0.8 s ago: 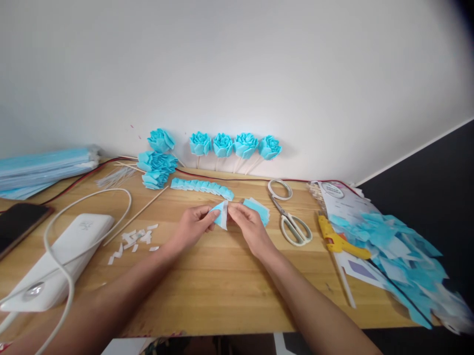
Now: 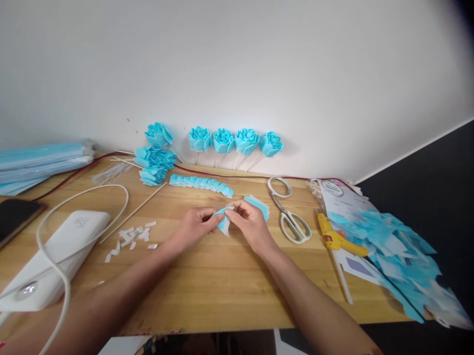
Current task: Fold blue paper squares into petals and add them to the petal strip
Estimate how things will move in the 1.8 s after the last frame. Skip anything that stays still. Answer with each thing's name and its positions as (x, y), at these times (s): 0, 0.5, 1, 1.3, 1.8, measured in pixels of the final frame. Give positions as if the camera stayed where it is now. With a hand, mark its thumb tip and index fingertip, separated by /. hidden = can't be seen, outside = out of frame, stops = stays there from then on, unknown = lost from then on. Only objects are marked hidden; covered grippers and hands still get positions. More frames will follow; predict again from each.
blue paper square: (224, 219) (221, 219) (222, 219) (217, 211) (222, 218)
left hand: (223, 215)/(212, 229) (223, 210)/(214, 226) (222, 211)/(215, 226) (217, 206)/(211, 221) (223, 213)/(214, 227)
right hand: (226, 210)/(226, 211) (230, 211)/(220, 209) (232, 212)/(218, 206) (236, 209)/(223, 197) (226, 211)/(225, 211)

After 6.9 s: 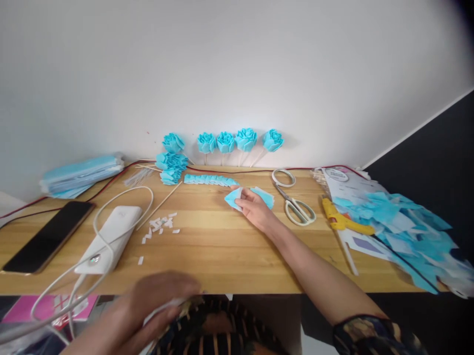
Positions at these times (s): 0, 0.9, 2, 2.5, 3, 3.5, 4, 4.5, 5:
blue paper square: (233, 199) (233, 198) (232, 199) (232, 198) (231, 198) (232, 199) (231, 199) (223, 211) (224, 211)
left hand: (177, 301)/(196, 273) (168, 202)/(176, 194) (153, 234)/(156, 228) (152, 221)/(157, 211) (152, 219)/(155, 210) (154, 217)/(156, 206) (161, 219)/(165, 205) (166, 223)/(173, 208) (159, 230)/(165, 212)
right hand: (236, 201)/(233, 188) (235, 200)/(232, 188) (234, 200)/(231, 190) (234, 200)/(230, 190) (234, 199)/(230, 190) (234, 199)/(231, 190) (234, 199)/(230, 190) (224, 212)/(219, 203) (225, 211)/(221, 202)

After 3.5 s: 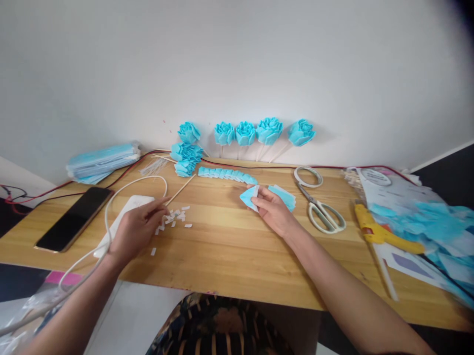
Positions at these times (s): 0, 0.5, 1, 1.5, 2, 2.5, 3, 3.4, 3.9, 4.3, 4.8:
blue paper square: (249, 197) (248, 198) (239, 210) (239, 210) (239, 209) (241, 208) (240, 208) (241, 203) (248, 199) (249, 204) (245, 202)
left hand: (166, 210)/(170, 198) (174, 212)/(178, 198) (178, 218)/(186, 202) (172, 223)/(178, 205) (161, 245)/(176, 236) (185, 239)/(197, 229) (173, 215)/(187, 203) (230, 208)/(233, 199) (248, 201)/(240, 211) (248, 207)/(243, 213) (244, 202)/(237, 212)
right hand: (252, 198)/(248, 188) (251, 198)/(248, 188) (240, 211)/(234, 201) (241, 210)/(236, 200) (241, 211)/(235, 200) (243, 209)/(237, 199) (242, 210)/(236, 200) (244, 204)/(238, 194) (253, 194)/(246, 188) (248, 201)/(244, 189) (260, 192)/(257, 182)

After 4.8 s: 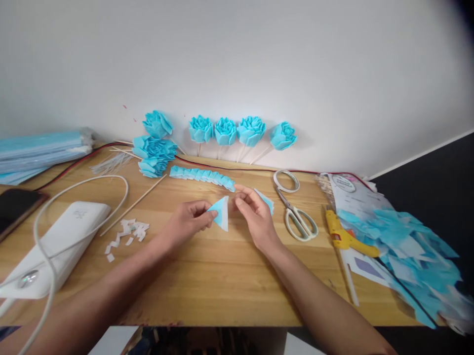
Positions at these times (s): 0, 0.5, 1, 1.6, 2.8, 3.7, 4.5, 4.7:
blue paper square: (220, 212) (214, 203) (217, 205) (217, 207) (215, 214) stops
right hand: (237, 200)/(234, 188) (223, 216)/(217, 215) (223, 212)/(223, 204) (222, 215)/(222, 192) (228, 213)/(214, 210) (231, 214)/(212, 206) (224, 214)/(219, 195) (225, 213)/(219, 195)

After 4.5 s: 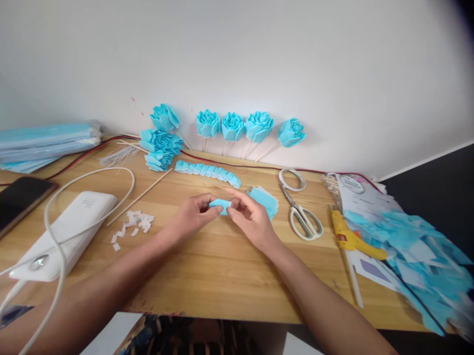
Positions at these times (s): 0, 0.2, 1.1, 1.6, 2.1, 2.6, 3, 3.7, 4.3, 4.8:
white-handled scissors: (299, 214) (299, 214) (299, 214) (299, 214) (299, 214) (316, 214) (292, 253) (286, 247) (290, 251) (290, 251)
right hand: (229, 209)/(224, 190) (229, 208)/(224, 190) (229, 207)/(223, 191) (246, 194)/(240, 180) (305, 192)/(296, 187) (314, 210)/(305, 199) (294, 254)/(286, 236) (265, 230)/(260, 229) stops

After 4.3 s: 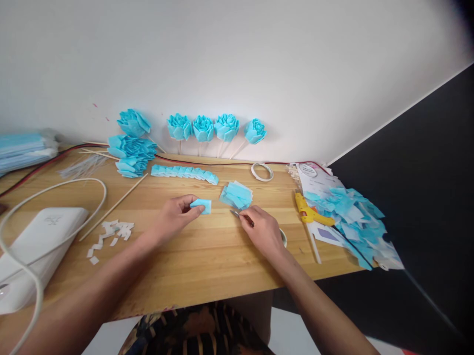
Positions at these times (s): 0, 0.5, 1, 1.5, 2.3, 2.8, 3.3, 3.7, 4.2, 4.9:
left hand: (205, 207)/(199, 214) (206, 207)/(198, 214) (206, 208)/(196, 216) (206, 210)/(196, 218) (205, 209)/(195, 218) (203, 203)/(194, 218) (206, 210)/(202, 221) (212, 214)/(206, 218) (208, 209)/(204, 215) (209, 209)/(201, 217)
right hand: (243, 216)/(240, 219) (243, 215)/(241, 218) (243, 212)/(238, 212) (215, 211)/(205, 210) (213, 212)/(205, 213) (213, 215)/(204, 213) (214, 212)/(208, 195) (215, 211)/(211, 193) (216, 207)/(211, 191) (227, 195)/(222, 185)

